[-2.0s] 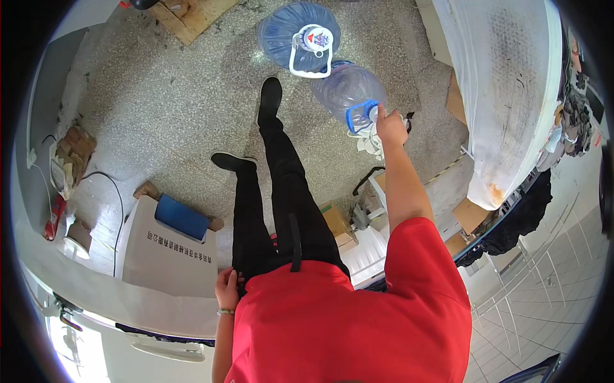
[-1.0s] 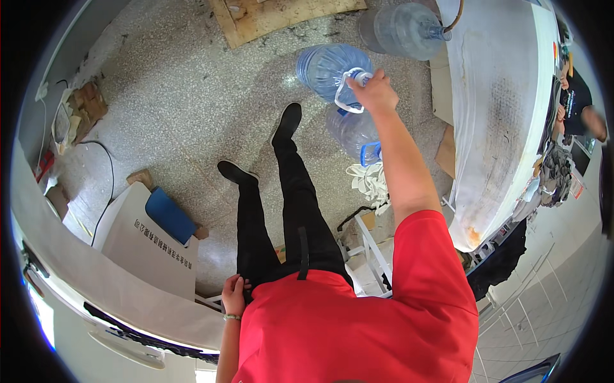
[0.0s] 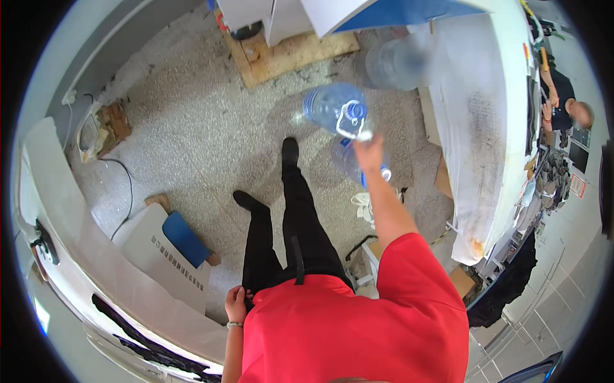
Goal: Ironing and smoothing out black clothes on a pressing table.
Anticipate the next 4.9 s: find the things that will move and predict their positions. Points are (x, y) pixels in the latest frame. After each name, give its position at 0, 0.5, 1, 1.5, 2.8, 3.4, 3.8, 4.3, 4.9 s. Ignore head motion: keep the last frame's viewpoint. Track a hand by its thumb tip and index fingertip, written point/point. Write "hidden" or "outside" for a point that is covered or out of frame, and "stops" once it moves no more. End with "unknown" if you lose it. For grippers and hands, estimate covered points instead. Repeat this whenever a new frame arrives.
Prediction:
white bottle cap: (365, 137) outside hidden hidden hidden hidden hidden hidden hidden
black long-sleeved blouse: (144, 337) (144, 337) (144, 337) (144, 337) (144, 337) (167, 341) (162, 347) (164, 341) (167, 336)
left hand: (241, 289)/(242, 285) (226, 243)/(225, 241) (233, 261)/(232, 259) (146, 252)/(151, 245) (184, 359)/(188, 362) (211, 356)/(217, 353) (222, 364)/(226, 363) (186, 361)/(183, 362) (157, 343)/(154, 343)
right hand: (357, 141)/(372, 135) outside (278, 38)/(284, 10) (183, 145)/(187, 128) (106, 308)/(99, 309) (99, 281)/(93, 272) (77, 300)/(72, 281) (79, 278)/(76, 276) (84, 271)/(81, 268)

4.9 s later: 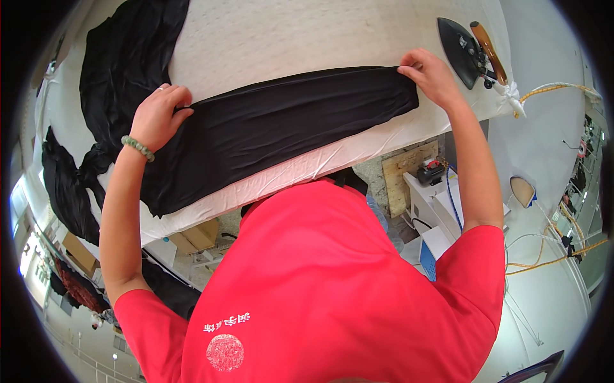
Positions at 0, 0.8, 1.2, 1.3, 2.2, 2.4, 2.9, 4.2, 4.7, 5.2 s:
black long-sleeved blouse: (197, 124) (197, 120) (199, 116) (200, 114) (205, 119) (207, 123) (215, 124) (245, 97) (246, 104) (235, 92)
steam iron with wooden handle: (467, 53) (467, 53) (467, 53) (467, 53) (467, 53) (467, 53) (368, 13) (344, 26) (271, 23) outside
left hand: (189, 112)/(186, 104) (189, 98)/(183, 98) (189, 95)/(182, 95) (191, 94)/(184, 94) (389, 85)/(391, 60) (392, 85)/(394, 60) (401, 82)/(396, 60) (217, 55)/(211, 50) (219, 41)/(209, 37) (143, 175)/(123, 176)
right hand: (403, 70)/(406, 66) (404, 59)/(409, 57) (404, 55)/(408, 52) (403, 54)/(408, 51) (425, 50)/(424, 38) (485, 50)/(493, 39) (382, 2)/outside (368, 22)/(351, 2) (286, 6)/outside outside

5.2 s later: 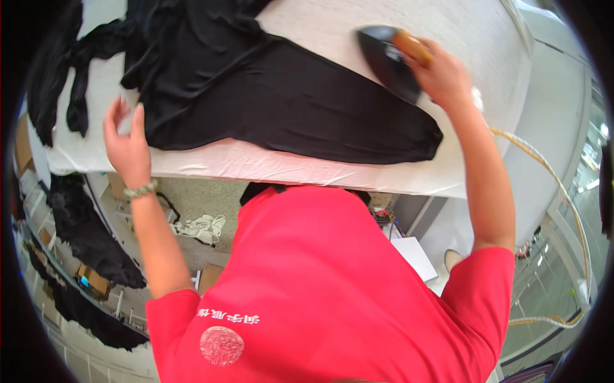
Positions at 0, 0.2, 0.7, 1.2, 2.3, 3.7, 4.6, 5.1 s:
black long-sleeved blouse: (254, 77) (246, 72) (251, 74) (244, 66) (281, 76) (284, 88) (285, 105) (273, 102)
steam iron with wooden handle: (393, 60) (424, 68) (432, 63) (457, 77) (457, 77) (281, 146) (429, 85) (464, 89)
left hand: (141, 101)/(123, 91) (158, 130)/(150, 127) (159, 140)/(160, 134) (146, 109)/(153, 104) (206, 145)/(210, 145) (223, 173)/(225, 167) (209, 193)/(211, 184) (148, 215)/(155, 186)
right hand: (407, 54)/(419, 44) (435, 63)/(447, 60) (443, 57)/(457, 63) (425, 132)/(433, 133) (465, 139)/(466, 144) (310, 158)/(307, 132) (433, 76)/(448, 74) (415, 173)/(416, 158)

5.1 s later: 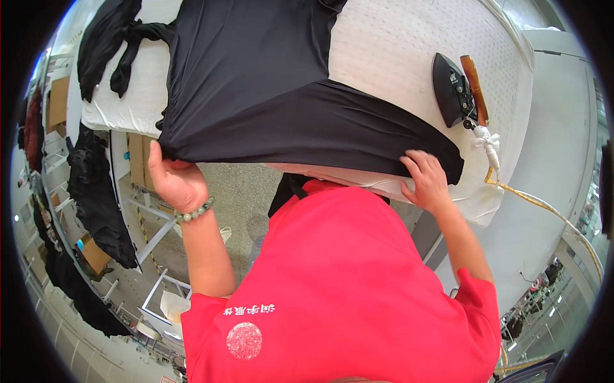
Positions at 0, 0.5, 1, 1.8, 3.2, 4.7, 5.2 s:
black long-sleeved blouse: (278, 96) (220, 188) (304, 100) (300, 97) (314, 92) (445, 227) hidden
steam iron with wooden handle: (455, 90) (455, 90) (455, 90) (408, 107) (449, 149) (484, 113) (484, 113)
left hand: (151, 147)/(165, 128) (63, 269)/(60, 237) (306, 23)/(297, 15) (315, 29)/(299, 30) (258, 2)/(260, 7) (431, 362)/(411, 345) unknown
right hand: (410, 177)/(409, 158) (444, 166)/(444, 159) (470, 185)/(474, 182) (419, 113)/(432, 94) (449, 154)/(465, 140) (314, 85)/(315, 60) (552, 64)/(545, 59)

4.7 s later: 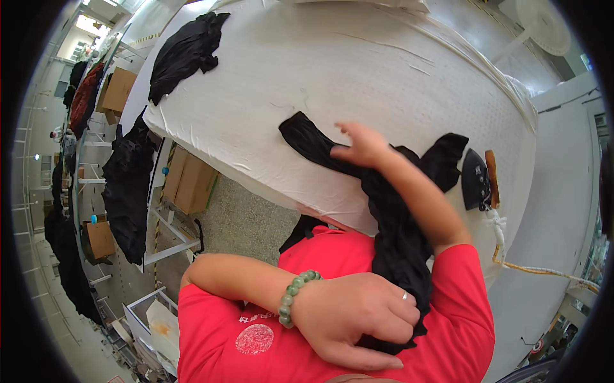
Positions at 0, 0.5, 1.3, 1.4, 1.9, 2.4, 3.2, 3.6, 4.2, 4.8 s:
black long-sleeved blouse: (401, 225) outside (309, 119) (298, 108) (303, 98) (305, 98) (297, 36) (302, 112) (301, 118) (298, 129)
left hand: (390, 359)/(372, 335) outside (273, 144)/(267, 136) (269, 131)/(262, 125) (267, 60)/(271, 65) (285, 103)/(280, 99) outside (238, 126)/(239, 129) (226, 120)/(227, 125) (242, 137)/(237, 129)
right hand: (339, 147)/(343, 128) (545, 116)/(540, 114) (448, 227)/(453, 228) (449, 229)/(454, 229) (470, 237)/(467, 240) (439, 235)/(438, 237) (519, 113)/(519, 111) (463, 197)/(471, 193) (458, 209)/(461, 204) (444, 226)/(448, 224)

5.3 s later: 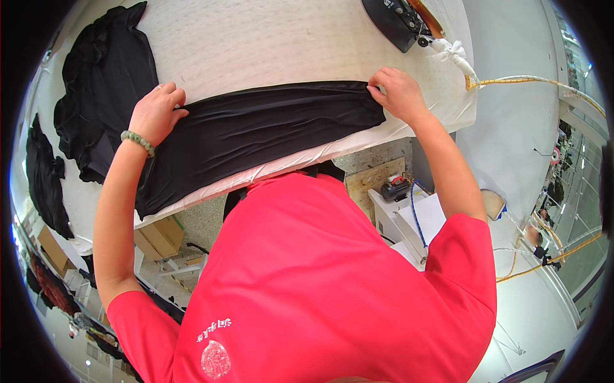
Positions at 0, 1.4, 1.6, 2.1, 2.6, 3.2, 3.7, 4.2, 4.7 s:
steam iron with wooden handle: (398, 19) (398, 19) (398, 19) (398, 19) (398, 19) (398, 19) (398, 19) (367, 13) (328, 37)
left hand: (180, 110)/(179, 102) (176, 111)/(171, 109) (178, 108)/(172, 107) (180, 97)/(176, 93) (356, 94)/(357, 77) (358, 93)/(358, 75) (369, 89)/(368, 69) (373, 88)/(374, 66) (372, 87)/(373, 68)
right hand: (372, 89)/(375, 85) (365, 72)/(369, 70) (369, 64)/(373, 63) (372, 56)/(379, 58) (369, 58)/(376, 61) (367, 56)/(375, 60) (370, 59)/(376, 59) outside (347, 32)/(319, 14)

